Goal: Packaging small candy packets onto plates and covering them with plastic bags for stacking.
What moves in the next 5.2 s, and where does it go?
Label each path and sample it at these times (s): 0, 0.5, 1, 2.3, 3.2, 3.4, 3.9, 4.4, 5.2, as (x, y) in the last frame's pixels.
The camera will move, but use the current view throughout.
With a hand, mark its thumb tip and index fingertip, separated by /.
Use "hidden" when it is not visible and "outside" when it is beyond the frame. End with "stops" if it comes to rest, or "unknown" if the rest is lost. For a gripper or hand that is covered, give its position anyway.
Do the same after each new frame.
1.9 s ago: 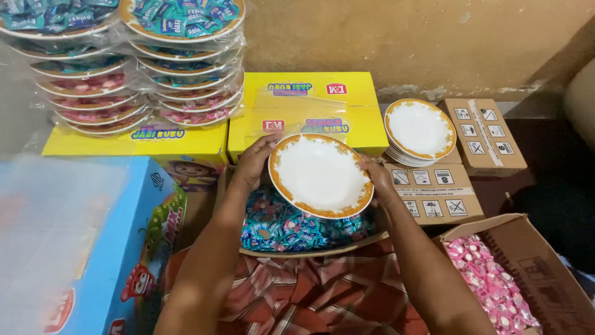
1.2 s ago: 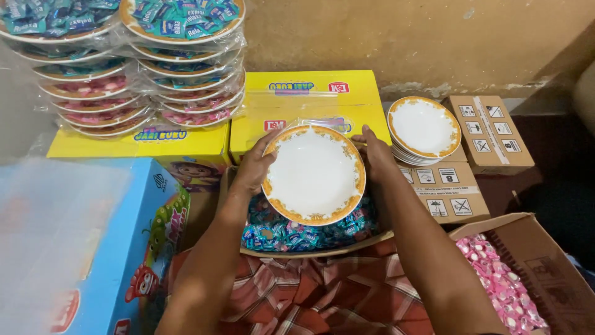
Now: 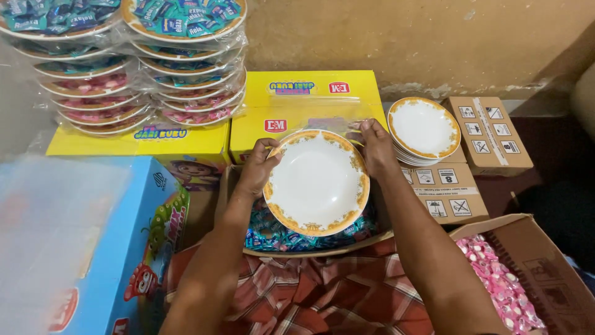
white plate with orange patterned rim: (316, 182) (317, 187) (313, 174) (314, 156) (307, 148) (305, 148) (296, 142) (296, 148) (305, 154)
clear plastic bag: (314, 121) (317, 125) (311, 118) (311, 113) (309, 112) (308, 112) (310, 112) (314, 113) (305, 113)
left hand: (279, 155)/(276, 144) (286, 158)/(282, 138) (273, 149)/(261, 142) (269, 148)/(268, 148) (276, 157)/(259, 138) (273, 156)/(259, 138) (262, 157)/(246, 142) (265, 162)/(246, 143) (271, 164)/(255, 141)
right hand: (365, 123)/(359, 127) (363, 117)/(351, 131) (347, 159)/(345, 147) (350, 162)/(356, 148) (354, 141)/(355, 140) (344, 142)/(349, 138) (338, 154)/(335, 155) (347, 150)/(348, 153) (350, 137)/(349, 143)

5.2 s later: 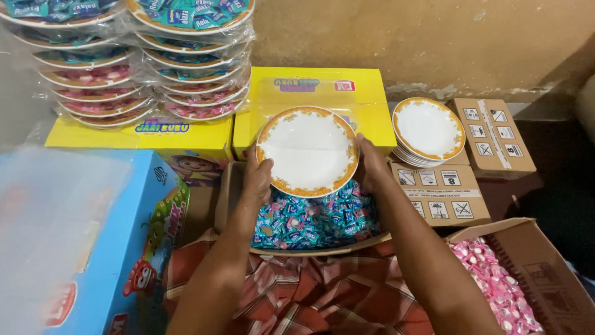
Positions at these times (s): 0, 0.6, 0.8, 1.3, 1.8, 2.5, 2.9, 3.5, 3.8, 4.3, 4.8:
white plate with orange patterned rim: (308, 152) (313, 154) (311, 145) (315, 137) (318, 132) (314, 123) stops
clear plastic bag: (309, 110) (318, 113) (318, 109) (317, 103) (319, 99) (310, 92) stops
left hand: (274, 161)/(258, 137) (261, 135)/(258, 125) (269, 146)/(263, 126) (274, 139)/(266, 123) (274, 139)/(268, 120) (269, 133)/(260, 123) (263, 192)/(257, 193) (303, 220)/(302, 203) (291, 220)/(296, 215) (290, 210)/(293, 198) (288, 207)/(286, 205)
right hand: (355, 136)/(353, 142) (348, 161)/(350, 150) (349, 149)/(351, 144) (354, 154)/(355, 140) (355, 149)/(360, 138) (360, 136)/(362, 132) (335, 192)/(341, 187) (301, 224)/(304, 221) (313, 219)/(311, 211) (340, 199)/(335, 204) (342, 199)/(334, 196)

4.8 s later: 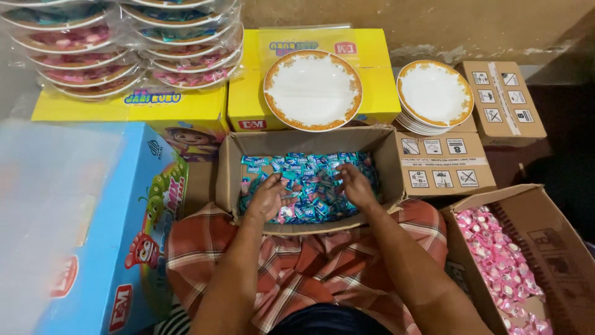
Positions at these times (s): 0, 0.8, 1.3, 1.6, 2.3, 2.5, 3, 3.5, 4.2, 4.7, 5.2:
small bunch of teal candy packets: hidden (276, 175) (286, 153) (302, 104) (309, 92) (309, 92) (309, 92) (309, 92) (309, 92) hidden hidden
small bunch of teal candy packets: hidden (329, 180) (343, 160) (331, 105) (324, 109) (324, 109) (324, 109) (324, 109) hidden hidden hidden
left hand: (287, 180)/(286, 178) (283, 179)/(281, 171) (288, 157)/(286, 150) (302, 109)/(303, 93) (273, 205)/(274, 202) (276, 193)/(275, 199) (281, 175)/(281, 170) (281, 177)/(281, 173) (309, 111)/(301, 101) (275, 157)/(273, 161) (269, 210)/(269, 214)
right hand: (343, 171)/(335, 169) (336, 184)/(330, 174) (341, 164)/(338, 155) (334, 110)/(331, 93) (326, 212)/(317, 205) (324, 201)/(321, 197) (330, 175)/(331, 177) (334, 173)/(333, 168) (340, 124)/(333, 108) (321, 173)/(317, 172) (322, 209)/(318, 205)

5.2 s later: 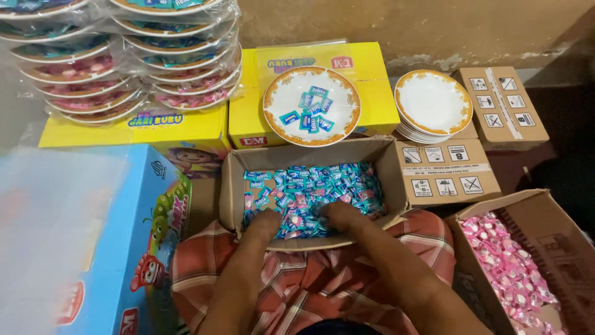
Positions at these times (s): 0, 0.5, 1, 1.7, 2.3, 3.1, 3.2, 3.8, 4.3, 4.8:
left hand: (272, 225)/(272, 229) (279, 193)/(280, 187) (272, 227)/(273, 228) (272, 187)/(277, 182) (301, 135)/(308, 126) (287, 209)/(274, 204) (282, 221)/(285, 210) (279, 192)/(278, 177) (280, 190)/(279, 182) (300, 139)/(299, 128)
right hand: (325, 223)/(321, 219) (334, 182)/(338, 187) (329, 209)/(334, 210) (335, 188)/(329, 179) (338, 133)/(338, 121) (330, 219)/(317, 196) (329, 222)/(321, 207) (336, 190)/(335, 181) (339, 182)/(341, 175) (332, 149)/(331, 139)

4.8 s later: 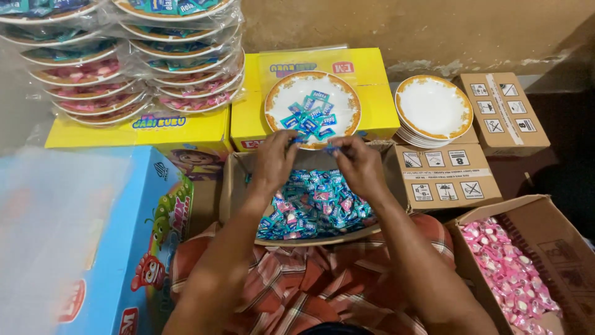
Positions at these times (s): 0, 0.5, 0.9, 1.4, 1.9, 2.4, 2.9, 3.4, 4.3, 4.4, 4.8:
left hand: (299, 143)/(299, 133) (278, 149)/(276, 154) (273, 228)/(272, 228) (281, 198)/(283, 194) (273, 189)/(279, 185) (271, 230)/(270, 234) (268, 189)/(274, 190) (272, 158)/(272, 150) (271, 229)/(270, 224) (273, 236)/(273, 233) (271, 221)/(275, 217)
right hand: (331, 153)/(330, 144) (338, 174)/(332, 171) (337, 228)/(324, 217) (328, 199)/(325, 191) (331, 187)/(332, 190) (345, 188)/(338, 177) (342, 182)/(341, 175) (337, 162)/(338, 152) (327, 225)/(322, 214) (331, 227)/(329, 223) (332, 206)/(330, 195)

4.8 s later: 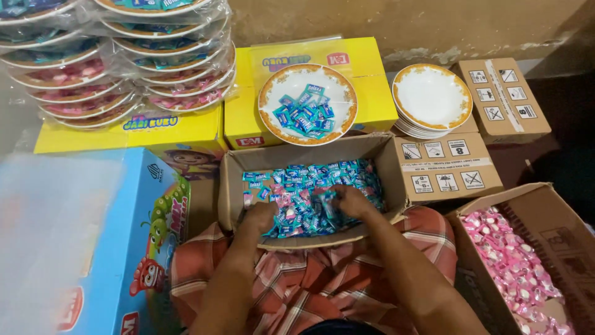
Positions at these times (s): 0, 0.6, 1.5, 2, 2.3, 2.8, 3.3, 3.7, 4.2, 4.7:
left hand: (271, 218)/(275, 214) (273, 192)/(281, 177) (265, 183)/(273, 173) (297, 117)/(296, 95) (275, 188)/(270, 194) (277, 226)/(278, 223) (279, 188)/(281, 185) (279, 188)/(280, 177) (278, 205)/(286, 198) (290, 153)/(295, 139)
right hand: (331, 200)/(329, 189) (337, 182)/(339, 177) (338, 191)/(335, 196) (319, 113)/(313, 96) (324, 191)/(322, 196) (328, 213)/(323, 213) (336, 179)/(338, 182) (335, 179)/(338, 182) (331, 187)/(329, 175) (328, 156)/(325, 146)

